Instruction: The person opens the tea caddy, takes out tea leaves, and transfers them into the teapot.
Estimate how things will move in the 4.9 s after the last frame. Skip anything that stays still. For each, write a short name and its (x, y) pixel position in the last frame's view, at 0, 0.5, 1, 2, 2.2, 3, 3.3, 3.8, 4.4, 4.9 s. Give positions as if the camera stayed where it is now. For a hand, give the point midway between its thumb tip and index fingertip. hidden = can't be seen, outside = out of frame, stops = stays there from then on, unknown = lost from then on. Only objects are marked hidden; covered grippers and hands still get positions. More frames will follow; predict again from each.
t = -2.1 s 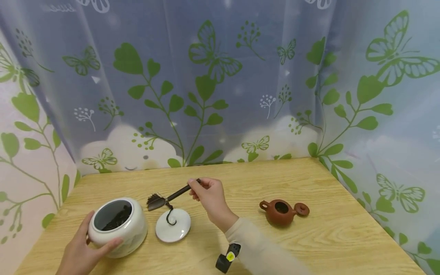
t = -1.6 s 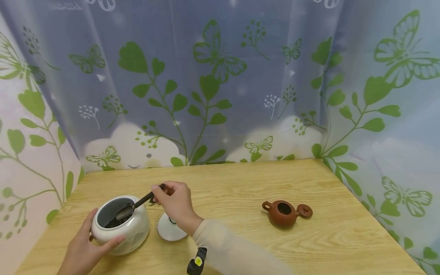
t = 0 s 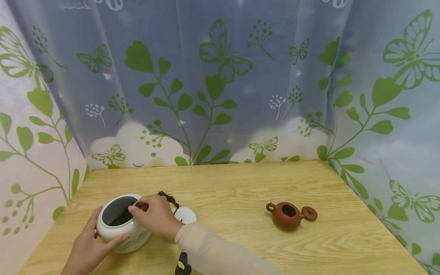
dark wooden tea scoop: (129, 210) (130, 207) (134, 209) (147, 198) (154, 194) (199, 180) (222, 178) (266, 184) (305, 203) (314, 209)
right hand: (136, 205) (140, 202) (149, 196) (166, 186) (173, 183) (215, 172) (238, 170) (280, 178) (317, 196) (323, 200)

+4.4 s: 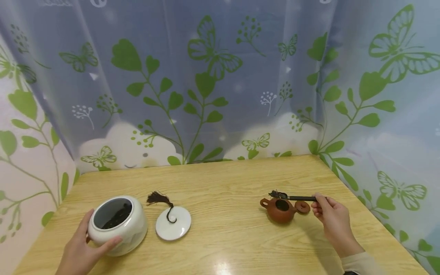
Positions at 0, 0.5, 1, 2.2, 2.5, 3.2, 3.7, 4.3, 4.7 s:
dark wooden tea scoop: (297, 198) (306, 203) (304, 200) (292, 183) (280, 182) (273, 186) stops
right hand: (309, 190) (315, 194) (309, 192) (301, 176) (289, 174) (282, 184) stops

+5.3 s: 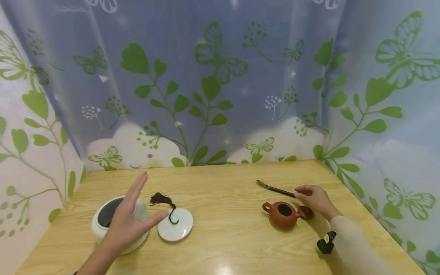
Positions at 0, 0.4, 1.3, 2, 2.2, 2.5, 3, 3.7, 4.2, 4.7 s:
small brown clay teapot lid: (306, 212) (306, 212) (305, 212) (304, 212) (304, 212) (304, 210) (295, 202) (284, 208) stops
left hand: (161, 190) (225, 189) (274, 205) (276, 207) (276, 208) (276, 208) (276, 208) (275, 208) (275, 208) (260, 193)
right hand: (291, 189) (302, 196) (302, 205) (300, 206) (300, 207) (299, 204) (291, 195) (281, 203) (281, 203) (278, 195)

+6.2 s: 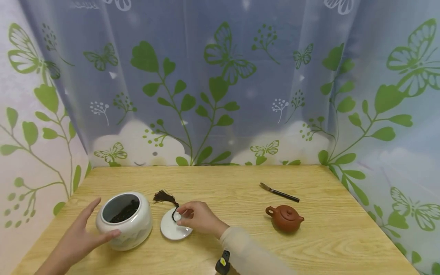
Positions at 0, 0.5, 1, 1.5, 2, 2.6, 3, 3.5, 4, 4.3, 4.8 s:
white tea caddy lid with tassel: (177, 224) (176, 224) (176, 220) (163, 201) (137, 198) (119, 204) (114, 208) stops
right hand: (179, 213) (178, 216) (178, 211) (167, 191) (144, 187) (126, 192) (121, 195) (121, 195) (120, 198) (122, 199) (122, 203)

